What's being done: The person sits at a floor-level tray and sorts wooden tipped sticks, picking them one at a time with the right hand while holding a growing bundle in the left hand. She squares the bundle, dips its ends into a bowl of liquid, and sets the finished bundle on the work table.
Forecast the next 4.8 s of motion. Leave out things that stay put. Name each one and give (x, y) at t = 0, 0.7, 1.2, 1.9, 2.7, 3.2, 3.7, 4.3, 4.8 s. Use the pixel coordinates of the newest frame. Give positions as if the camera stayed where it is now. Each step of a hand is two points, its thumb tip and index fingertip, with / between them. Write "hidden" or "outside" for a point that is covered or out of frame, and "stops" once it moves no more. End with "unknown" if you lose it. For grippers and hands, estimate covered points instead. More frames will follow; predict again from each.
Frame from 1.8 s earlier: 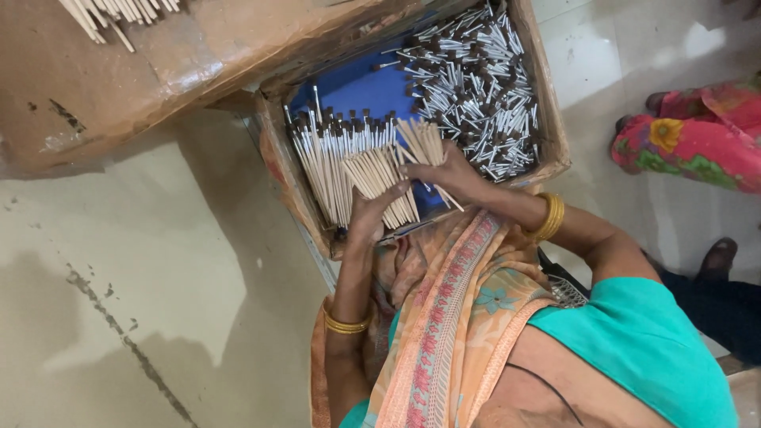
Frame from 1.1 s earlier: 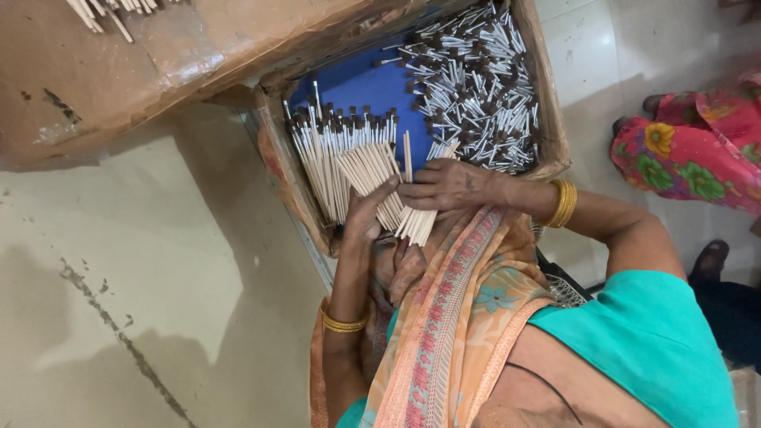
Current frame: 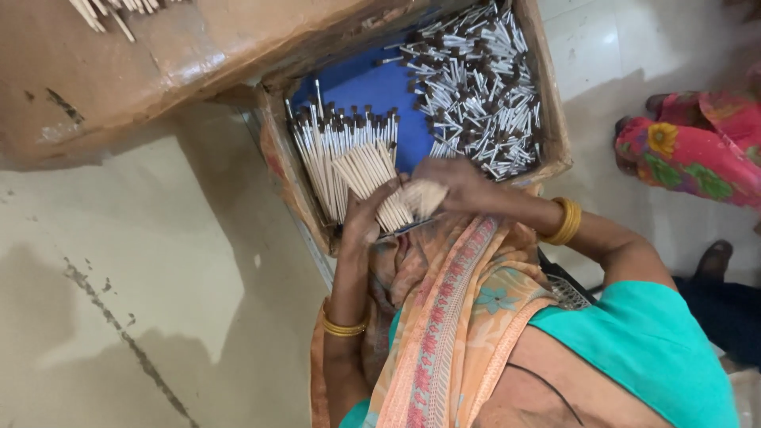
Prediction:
large bundle of wooden sticks: (424, 195) (417, 149) (423, 145) (427, 210) (421, 211) (415, 152) (440, 157) (423, 205) (430, 156)
left hand: (392, 183)/(391, 170) (403, 181)/(393, 167) (400, 183)/(383, 167) (397, 186)/(395, 177) (396, 187)/(397, 177) (409, 191)/(394, 169) (400, 191)/(394, 161) (394, 205)/(391, 170) (403, 199)/(394, 163)
right hand: (417, 197)/(409, 179) (399, 171)/(402, 165) (409, 158)/(411, 151) (423, 198)/(411, 189) (422, 204)/(406, 194) (404, 177)/(407, 169) (430, 182)/(427, 168) (433, 220)/(396, 192) (413, 185)/(408, 166)

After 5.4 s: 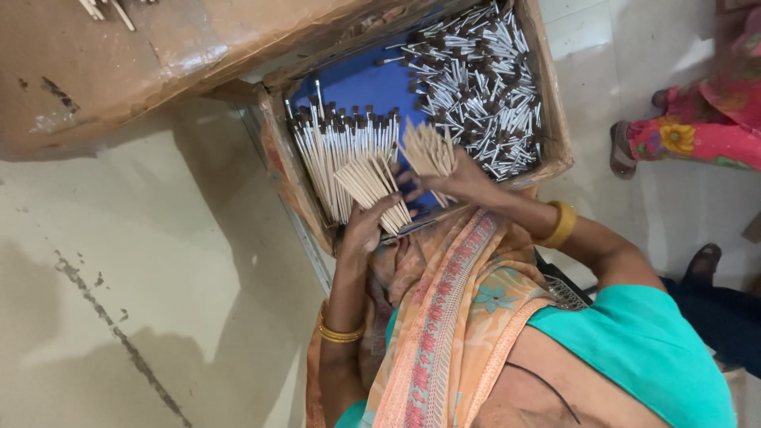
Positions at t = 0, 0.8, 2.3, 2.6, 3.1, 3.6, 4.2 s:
large bundle of wooden sticks: (430, 156) (431, 151) (415, 147) (449, 134) (423, 206) (430, 208) (445, 161)
small bundle of wooden sticks: (373, 194) (378, 192) (384, 180) (371, 188) (374, 180) (370, 193) (376, 187)
left hand: (400, 197)/(394, 167) (404, 192)/(395, 162) (411, 186)/(381, 169) (397, 191)/(397, 157) (395, 198)/(398, 156) (396, 194)/(394, 162) (396, 184)/(394, 154)
right hand: (420, 183)/(409, 161) (417, 174)/(414, 160) (404, 173)/(407, 153) (434, 163)/(434, 136) (418, 204)/(407, 181) (432, 201)/(411, 184) (432, 182)/(431, 156)

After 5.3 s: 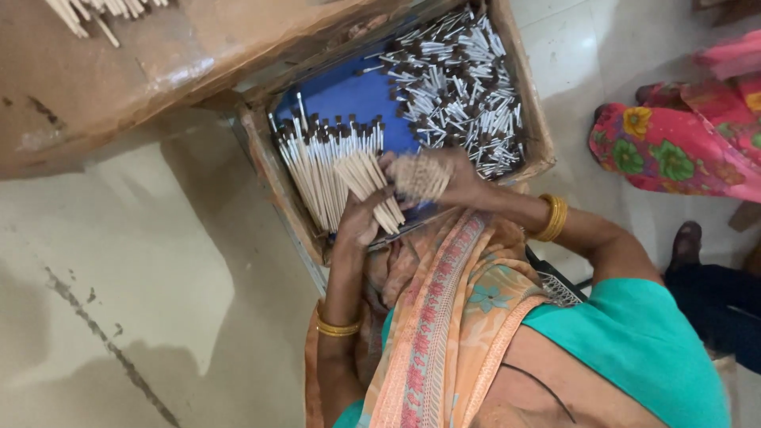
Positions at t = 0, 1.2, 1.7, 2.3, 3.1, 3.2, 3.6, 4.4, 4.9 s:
large bundle of wooden sticks: (421, 177) (415, 155) (417, 200) (403, 160) (411, 219) (419, 216) (445, 161) (422, 202) (423, 140)
small bundle of wooden sticks: (370, 189) (376, 194) (369, 190) (375, 192) (380, 186) (378, 191) (394, 191) (398, 165) (397, 174)
left hand: (391, 193)/(383, 153) (397, 194)/(395, 173) (394, 201)/(394, 162) (394, 194)/(392, 171) (398, 197)/(405, 171) (396, 204)/(401, 175) (406, 191)/(406, 158) (415, 178)/(424, 146) (412, 181)/(412, 143)
right hand: (410, 198)/(406, 175) (406, 180)/(407, 160) (415, 194)/(400, 184) (396, 186)/(401, 160) (419, 216)/(402, 188) (426, 210)/(406, 200) (436, 188)/(439, 154) (422, 196)/(406, 178) (413, 169)/(414, 144)

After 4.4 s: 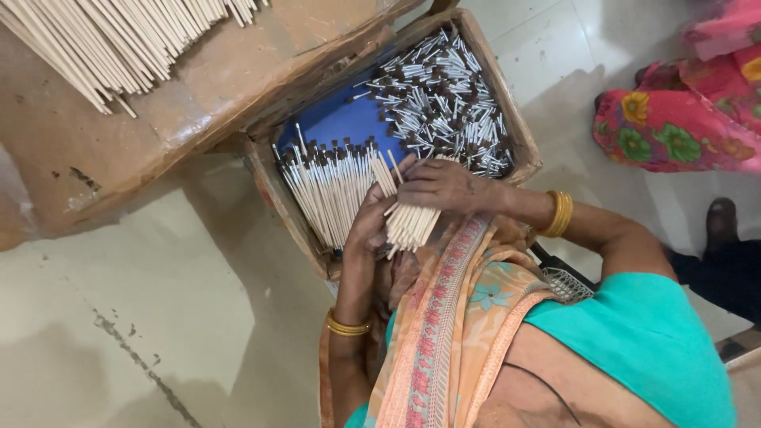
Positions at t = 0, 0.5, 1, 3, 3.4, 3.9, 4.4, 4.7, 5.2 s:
large bundle of wooden sticks: (416, 214) (411, 155) (406, 204) (400, 171) (382, 155) outside outside outside outside
left hand: (404, 192)/(409, 160) (404, 195)/(401, 158) (395, 182)/(407, 160) (352, 236)/(344, 217) (390, 166)/(368, 128) outside outside outside outside
right hand: (417, 208)/(398, 193) (404, 183)/(404, 159) (411, 191)/(396, 175) (415, 162)/(412, 124) (380, 183)/(371, 163) outside (334, 2)/outside outside outside

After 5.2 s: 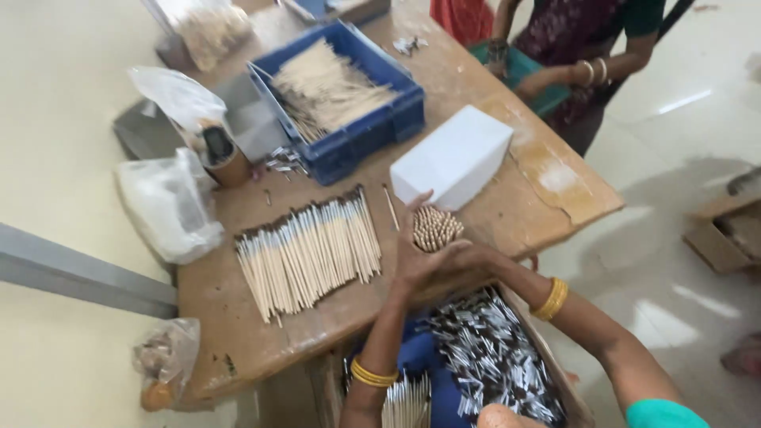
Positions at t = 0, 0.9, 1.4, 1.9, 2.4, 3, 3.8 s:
large bundle of wooden sticks: (436, 231) (491, 247) (499, 231) (496, 221) (506, 232) (549, 229) (530, 147)
white box cover: (452, 159) (452, 159) (452, 159) (452, 159) (459, 172) (465, 150) (385, 138)
single wooden-handled brush: (390, 207) (390, 207) (388, 232) hidden hidden hidden hidden
left hand: (467, 241)/(429, 190) (439, 267)/(432, 240) (402, 255)/(398, 235) (492, 154)/(475, 128) (449, 222)/(420, 173) (452, 213)/(409, 180) (380, 202)/(389, 194)
right hand: (425, 266)/(409, 244) (461, 279)/(476, 272) (473, 220)/(485, 220) (466, 216)/(477, 211) (477, 226)/(486, 223) (527, 212)/(537, 214) (511, 132)/(521, 133)

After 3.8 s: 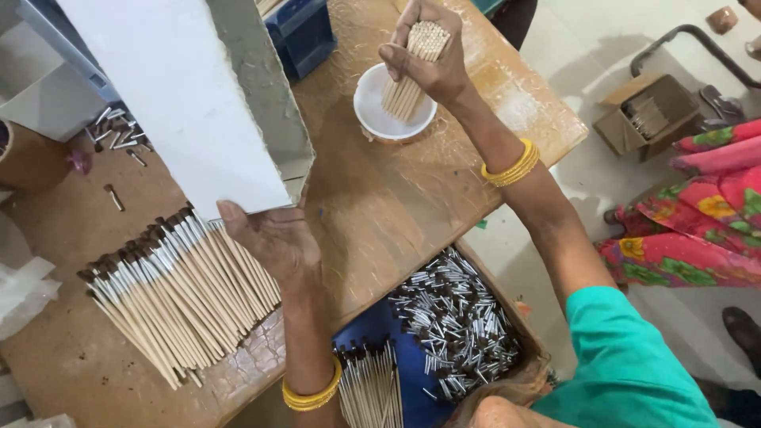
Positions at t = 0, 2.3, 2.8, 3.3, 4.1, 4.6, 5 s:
large bundle of wooden sticks: (415, 69) hidden (388, 313) (362, 362) (350, 367) (348, 369) (335, 392)
white box cover: (196, 95) (375, 104) (375, 104) hidden hidden hidden hidden
left hand: (222, 212)/(238, 183) (379, 193)/(309, 149) (380, 326)/(412, 311) (380, 360)/(372, 351) (376, 366)/(374, 359) (380, 373)/(373, 361) (359, 384)/(346, 378)

